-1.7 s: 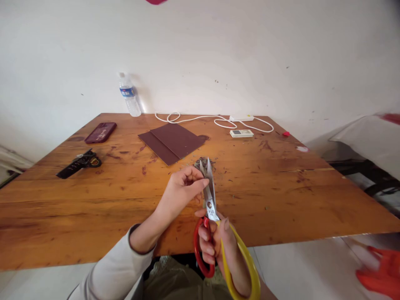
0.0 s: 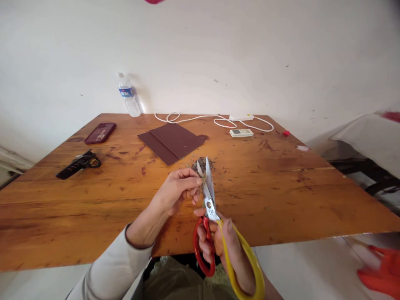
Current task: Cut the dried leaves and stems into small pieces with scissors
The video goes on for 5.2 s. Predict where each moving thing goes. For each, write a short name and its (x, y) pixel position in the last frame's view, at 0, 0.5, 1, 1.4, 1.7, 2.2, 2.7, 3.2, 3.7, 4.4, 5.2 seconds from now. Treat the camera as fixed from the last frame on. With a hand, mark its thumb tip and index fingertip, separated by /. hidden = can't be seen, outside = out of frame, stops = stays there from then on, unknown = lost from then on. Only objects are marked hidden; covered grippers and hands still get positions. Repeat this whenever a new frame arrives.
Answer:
scissors with red and yellow handles: (211, 213) (211, 210) (220, 219) (226, 229) (224, 230) (222, 230) (221, 225) (220, 227) (223, 225) (222, 226) (220, 223)
small dried leaf piece: (204, 179) (205, 178) (213, 188) (217, 193) (213, 195) (216, 198) (214, 194) (211, 192) (215, 193) (212, 190) (212, 189)
left hand: (205, 181)/(199, 184) (207, 177)/(200, 182) (215, 187)/(209, 192) (220, 195)/(212, 196) (217, 194)/(208, 199) (218, 197)/(210, 201) (216, 194)/(209, 199) (213, 192)/(207, 200) (218, 193)/(212, 199) (212, 190)/(207, 197) (213, 189)/(204, 197)
right hand: (227, 218)/(196, 214) (223, 214)/(198, 213) (232, 221)/(205, 219) (241, 233)/(210, 228) (244, 236)/(207, 229) (233, 229)/(208, 228) (234, 231)/(208, 229) (236, 232)/(208, 229) (236, 226)/(208, 227) (241, 230)/(207, 226) (234, 230)/(206, 225)

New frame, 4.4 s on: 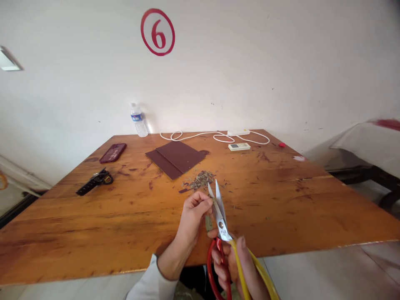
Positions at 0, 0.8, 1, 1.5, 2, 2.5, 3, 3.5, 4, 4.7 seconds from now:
scissors with red and yellow handles: (224, 233) (222, 232) (223, 232) (223, 231) (221, 230) (221, 230) (220, 230) (221, 228) (240, 213) (245, 211)
left hand: (213, 199)/(209, 206) (213, 198)/(206, 206) (213, 198)/(208, 206) (213, 198)/(207, 206) (211, 195)/(205, 203) (211, 194)/(205, 202) (210, 195)/(203, 203) (209, 193)/(205, 202) (207, 196)/(207, 206) (200, 212)/(203, 215)
right hand: (240, 235)/(211, 236) (234, 237)/(210, 236) (234, 234)/(210, 237) (235, 234)/(212, 235) (231, 232)/(210, 236) (233, 235)/(209, 234) (229, 234)/(212, 238) (234, 228)/(208, 233) (257, 208)/(228, 217) (252, 206)/(237, 213)

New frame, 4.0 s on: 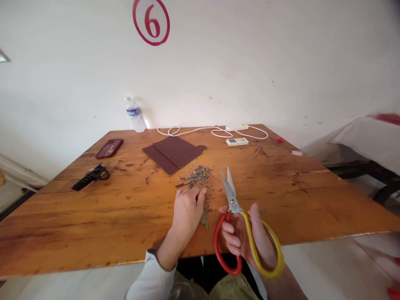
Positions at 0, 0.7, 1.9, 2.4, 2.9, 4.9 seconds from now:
scissors with red and yellow handles: (234, 207) (240, 204) (240, 206) (238, 206) (233, 220) (225, 247)
reddish-brown dried stem: (179, 185) (179, 185) (182, 186) (182, 186) (194, 188) (202, 223)
left hand: (202, 191)/(203, 200) (196, 206)/(199, 209) (178, 190)/(183, 190) (176, 190)/(181, 189) (189, 194)/(190, 196) (192, 226)/(188, 234)
right hand: (252, 202)/(223, 211) (247, 200)/(232, 207) (244, 205)/(232, 208) (242, 205)/(230, 207) (244, 217)/(219, 227) (230, 253)/(215, 250)

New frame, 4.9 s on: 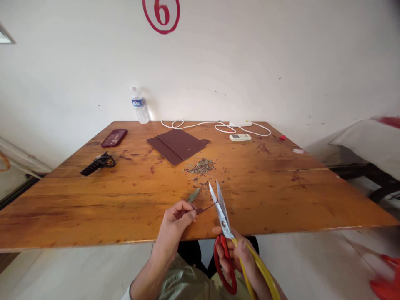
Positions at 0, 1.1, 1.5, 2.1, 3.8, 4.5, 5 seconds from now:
scissors with red and yellow handles: (226, 231) (225, 231) (224, 231) (222, 231) (218, 234) (220, 234) (221, 233)
reddish-brown dried stem: (207, 208) (207, 206) (209, 207) (209, 206) (203, 197) (202, 196) hidden
left hand: (197, 210)/(193, 218) (199, 207)/(195, 215) (203, 208)/(199, 217) (205, 208)/(202, 217) (203, 199)/(200, 207) (204, 197)/(200, 205) (201, 205)/(205, 197)
right hand: (231, 235)/(216, 233) (238, 237)/(214, 233) (236, 236)/(214, 237) (234, 237)/(212, 239) (228, 243)/(212, 249) unknown

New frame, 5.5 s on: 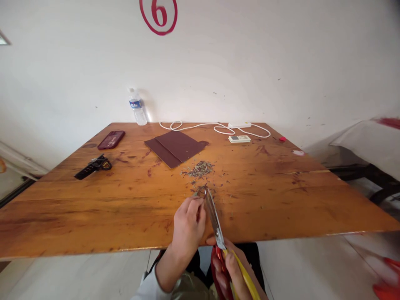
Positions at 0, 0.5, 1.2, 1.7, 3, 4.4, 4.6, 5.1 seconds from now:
green dried leaf: (201, 198) (203, 201) (206, 202) (207, 209) (205, 206) (202, 203) (202, 203) (200, 200)
left hand: (200, 205)/(205, 203) (204, 200)/(201, 202) (206, 203)/(201, 209) (206, 205)/(202, 214) (202, 201)/(200, 211) (200, 195)/(195, 206) (200, 194)/(195, 205) (198, 197)/(196, 204)
right hand: (228, 250)/(211, 248) (225, 249)/(209, 247) (229, 246)/(209, 246) (212, 250)/(204, 241) (228, 237)/(204, 243) (225, 240)/(205, 245) (223, 240)/(206, 248) (225, 243)/(209, 250)

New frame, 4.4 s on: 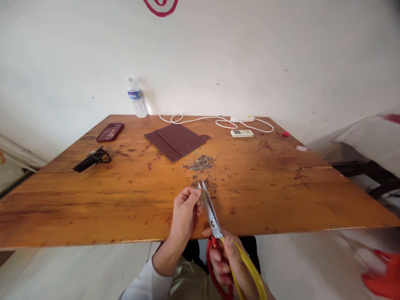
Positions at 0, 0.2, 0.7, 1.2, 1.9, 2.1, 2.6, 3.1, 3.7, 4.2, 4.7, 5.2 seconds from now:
left hand: (202, 189)/(196, 200) (202, 189)/(197, 200) (200, 192)/(197, 198) (205, 197)/(200, 202) (206, 199)/(200, 205) (206, 200)/(200, 207) (211, 202)/(203, 210) (208, 201)/(202, 208) (206, 199)/(201, 206) (203, 196)/(199, 205) (202, 193)/(198, 202) (201, 191)/(197, 200)

